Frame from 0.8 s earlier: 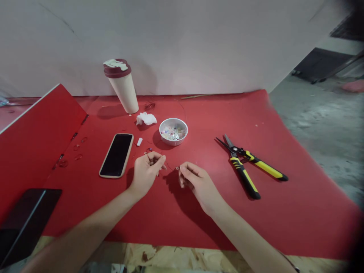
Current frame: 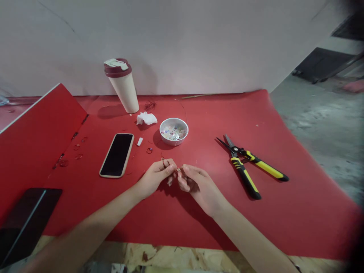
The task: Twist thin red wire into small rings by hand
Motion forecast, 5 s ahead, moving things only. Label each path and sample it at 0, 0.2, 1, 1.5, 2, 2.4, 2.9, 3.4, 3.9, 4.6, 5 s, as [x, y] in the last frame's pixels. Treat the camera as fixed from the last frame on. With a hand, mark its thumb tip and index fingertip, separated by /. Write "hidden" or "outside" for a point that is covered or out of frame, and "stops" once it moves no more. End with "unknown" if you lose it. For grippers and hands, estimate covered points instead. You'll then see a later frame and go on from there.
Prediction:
left hand: [177, 164]/[174, 176] [179, 167]/[173, 180] [178, 169]/[172, 180] [178, 169]/[173, 182] [173, 163]/[169, 177] [176, 169]/[176, 171] [174, 169]/[177, 173] [172, 169]/[175, 176] [170, 170]/[172, 179] [173, 165]/[181, 163] [181, 176]/[185, 170]
right hand: [183, 164]/[182, 179] [180, 168]/[187, 181] [181, 170]/[186, 183] [177, 176]/[185, 187] [174, 172]/[184, 185] [182, 168]/[186, 180] [183, 167]/[185, 179] [180, 169]/[185, 183] [178, 170]/[183, 184] [180, 167]/[183, 183] [184, 166]/[186, 180]

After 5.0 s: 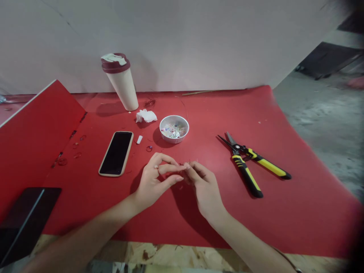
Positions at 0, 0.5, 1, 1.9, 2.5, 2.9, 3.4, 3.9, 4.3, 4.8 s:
left hand: [181, 175]/[185, 169] [173, 170]/[175, 167] [177, 169]/[181, 170] [177, 167]/[179, 169] [183, 178]/[185, 179] [188, 178]/[185, 184] [181, 173]/[180, 184] [182, 176]/[183, 173] [184, 177]/[176, 169] [178, 171]/[176, 175]
right hand: [185, 164]/[187, 178] [186, 167]/[185, 174] [186, 169]/[181, 174] [191, 160]/[195, 172] [189, 161]/[191, 172] [180, 167]/[182, 173] [180, 167]/[183, 177] [187, 162]/[189, 172] [186, 165]/[190, 175] [183, 167]/[189, 179]

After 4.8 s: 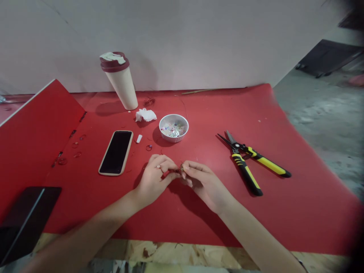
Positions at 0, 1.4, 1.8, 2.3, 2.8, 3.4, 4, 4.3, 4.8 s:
thin red wire ring: [180, 168] [178, 168] [180, 169] [178, 174] [180, 168] [183, 167] [187, 163] stops
left hand: [178, 169]/[175, 173] [173, 159]/[174, 170] [179, 166]/[177, 176] [175, 171]/[176, 179] [172, 167]/[172, 177] [174, 173]/[176, 181] [175, 166]/[182, 164] [181, 174]/[184, 176] [185, 177]/[182, 178]
right hand: [183, 166]/[188, 177] [180, 169]/[187, 180] [182, 168]/[190, 181] [178, 174]/[188, 186] [180, 168]/[188, 181] [186, 164]/[191, 176] [192, 158]/[195, 170] [189, 160]/[194, 172] [189, 159]/[193, 173]

